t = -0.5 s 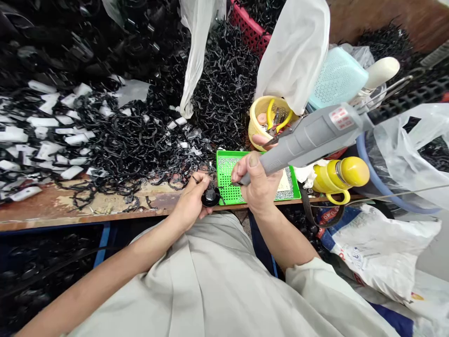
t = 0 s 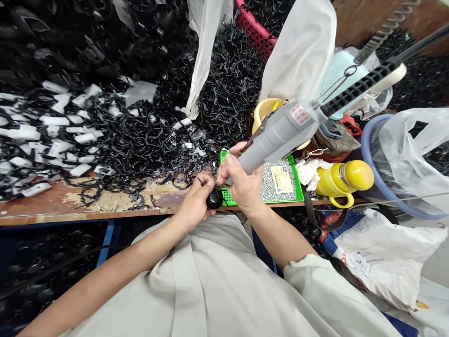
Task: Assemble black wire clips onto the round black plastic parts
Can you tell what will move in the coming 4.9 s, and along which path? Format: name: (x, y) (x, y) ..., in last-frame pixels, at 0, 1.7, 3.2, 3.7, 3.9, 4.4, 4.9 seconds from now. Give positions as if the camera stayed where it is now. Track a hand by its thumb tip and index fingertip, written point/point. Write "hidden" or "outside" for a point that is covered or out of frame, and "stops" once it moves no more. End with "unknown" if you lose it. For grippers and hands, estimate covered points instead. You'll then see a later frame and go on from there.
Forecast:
gray electric screwdriver: (274, 139) (262, 136) (268, 147) (250, 146) (247, 133) (231, 123) (231, 123)
left hand: (214, 182)/(212, 185) (224, 201)/(214, 189) (222, 205)/(215, 192) (40, 260)/(9, 246) (131, 213)/(131, 208) (72, 219)/(72, 217) (56, 226)/(57, 220)
right hand: (225, 157)/(231, 153) (210, 159)/(217, 149) (209, 173)/(219, 160) (205, 169)/(212, 155) (204, 160)/(215, 144) (222, 165)/(230, 149) (76, 221)/(93, 215)

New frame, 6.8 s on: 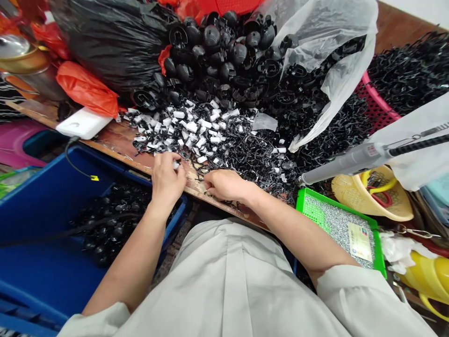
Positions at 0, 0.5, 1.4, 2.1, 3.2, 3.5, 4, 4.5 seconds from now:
small white and black clip: (176, 165) (203, 182) (235, 199) (228, 198) (238, 196) (250, 204) (252, 199) (269, 210)
left hand: (182, 168)/(181, 159) (208, 189)/(203, 178) (241, 206)/(234, 194) (234, 204)/(230, 194) (244, 201)/(241, 191) (256, 212)/(254, 199) (257, 209)/(254, 196) (270, 217)/(269, 205)
right hand: (211, 190)/(210, 191) (220, 189)/(221, 188) (251, 201)/(244, 198) (255, 203)/(251, 202) (247, 205)/(249, 202) (270, 199)/(263, 195) (269, 209)/(268, 210) (283, 206)/(279, 210)

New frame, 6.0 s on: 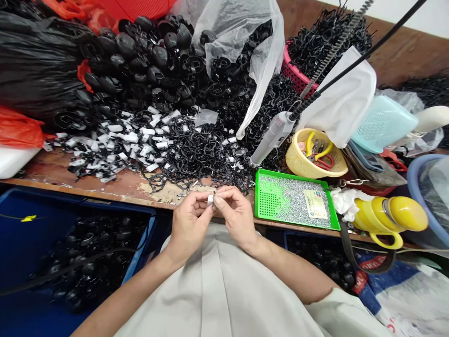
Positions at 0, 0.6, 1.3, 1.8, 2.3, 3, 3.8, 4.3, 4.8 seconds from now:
round black plastic part: hidden hidden hidden hidden hidden (218, 136) (226, 200) (204, 205) (190, 227)
small white and black clip: (210, 199) (210, 190) (231, 204) (228, 202) (227, 203) (238, 198) (234, 207) (213, 210) (192, 219)
left hand: (216, 206)/(211, 198) (215, 198)/(216, 190) (212, 114)/(211, 110) (212, 109)/(214, 108) (216, 113)/(220, 93) (223, 142)/(223, 130) (227, 207)/(232, 188) (209, 203)/(209, 192) (195, 221)/(200, 213)
right hand: (217, 200)/(217, 199) (218, 194)/(210, 191) (234, 209)/(233, 201) (233, 209)/(231, 201) (231, 210)/(232, 203) (239, 205)/(241, 193) (236, 216)/(239, 200) (213, 222)/(216, 204) (197, 225)/(192, 210)

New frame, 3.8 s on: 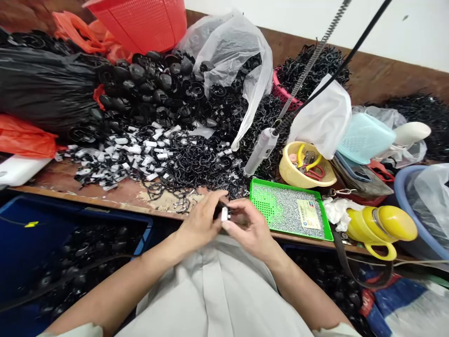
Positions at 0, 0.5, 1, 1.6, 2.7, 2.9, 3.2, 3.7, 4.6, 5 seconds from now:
round black plastic part: (220, 209) (199, 213) (184, 234) (184, 211) (180, 209) (187, 209) (198, 215) (203, 220) (197, 210) (208, 215)
small white and black clip: (225, 214) (207, 217) (187, 227) (185, 205) hidden hidden hidden hidden (196, 205) (208, 212)
left hand: (221, 215)/(226, 197) (203, 211)/(204, 201) (190, 228)/(195, 221) (190, 210)/(187, 203) (181, 209)/(178, 200) (189, 205)/(187, 197) (203, 212)/(200, 203) (208, 214)/(205, 208) (196, 201)/(199, 197) (209, 202)/(210, 202)
right hand: (227, 224)/(231, 208) (206, 229)/(209, 212) (191, 232)/(188, 218) (193, 208)/(191, 205) (189, 199)/(193, 201) (203, 200)/(210, 202) (203, 198)/(211, 205) (207, 205)/(215, 213) (244, 185)/(245, 190) (267, 166)/(269, 166)

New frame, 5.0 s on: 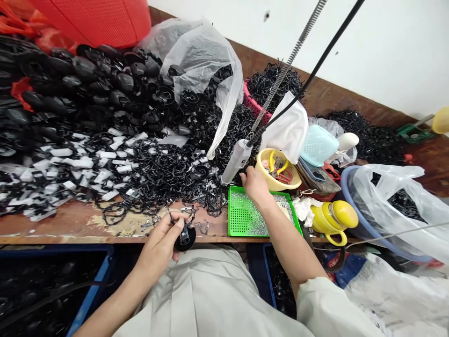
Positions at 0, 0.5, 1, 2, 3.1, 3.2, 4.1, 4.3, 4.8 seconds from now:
round black plastic part: (184, 237) (187, 243) (180, 238) (166, 226) (172, 224) (172, 225) (175, 225) (186, 232) (172, 233)
small white and black clip: (184, 233) (187, 238) (180, 234) hidden hidden hidden (173, 224) (185, 229) (173, 232)
black wire clip: hidden hidden hidden hidden hidden hidden (250, 198) (240, 205) (246, 204)
left hand: (186, 222)/(187, 221) (190, 224)/(189, 230) (181, 223)/(182, 225) (159, 215)/(162, 213) (168, 213)/(168, 214) (168, 213)/(168, 214) (172, 215)/(171, 214) (184, 220)/(183, 218) (169, 224)/(172, 223)
right hand: (244, 175)/(246, 175) (238, 179)/(239, 178) (246, 200)/(245, 202) (195, 237)/(190, 227) (245, 178)/(243, 177) (242, 175)/(241, 173) (246, 202)/(248, 205) (243, 201)/(238, 207) (194, 225)/(189, 224)

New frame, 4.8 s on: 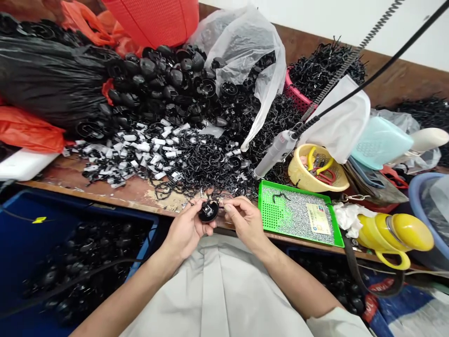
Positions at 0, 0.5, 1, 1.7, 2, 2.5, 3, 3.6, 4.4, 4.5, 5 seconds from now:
round black plastic part: (208, 211) (201, 213) (203, 209) (201, 216) (204, 219) (204, 216) (208, 219) (219, 218) (197, 212) (198, 212) (201, 213)
small white and black clip: (210, 210) (200, 210) (202, 207) (199, 213) hidden hidden hidden hidden hidden hidden (201, 210)
black wire clip: hidden hidden hidden hidden hidden (238, 191) (237, 191) (234, 194) (219, 208) (216, 209) (225, 205)
left hand: (207, 203)/(208, 202) (198, 201)/(198, 201) (200, 200)/(200, 199) (198, 201)/(201, 204) (201, 203)/(203, 206) (202, 200)/(203, 204) (208, 203)/(208, 206) (223, 203)/(219, 207) (194, 198)/(199, 201) (195, 200)/(202, 201) (190, 199)/(204, 199)
right hand: (228, 207)/(223, 206) (212, 209)/(208, 199) (220, 194)/(218, 195) (229, 191)/(224, 184) (242, 167)/(236, 153) (241, 191)/(235, 188) (242, 188)/(236, 182) (238, 196)/(231, 189) (221, 207)/(218, 203) (216, 213)/(215, 204) (230, 208)/(223, 197)

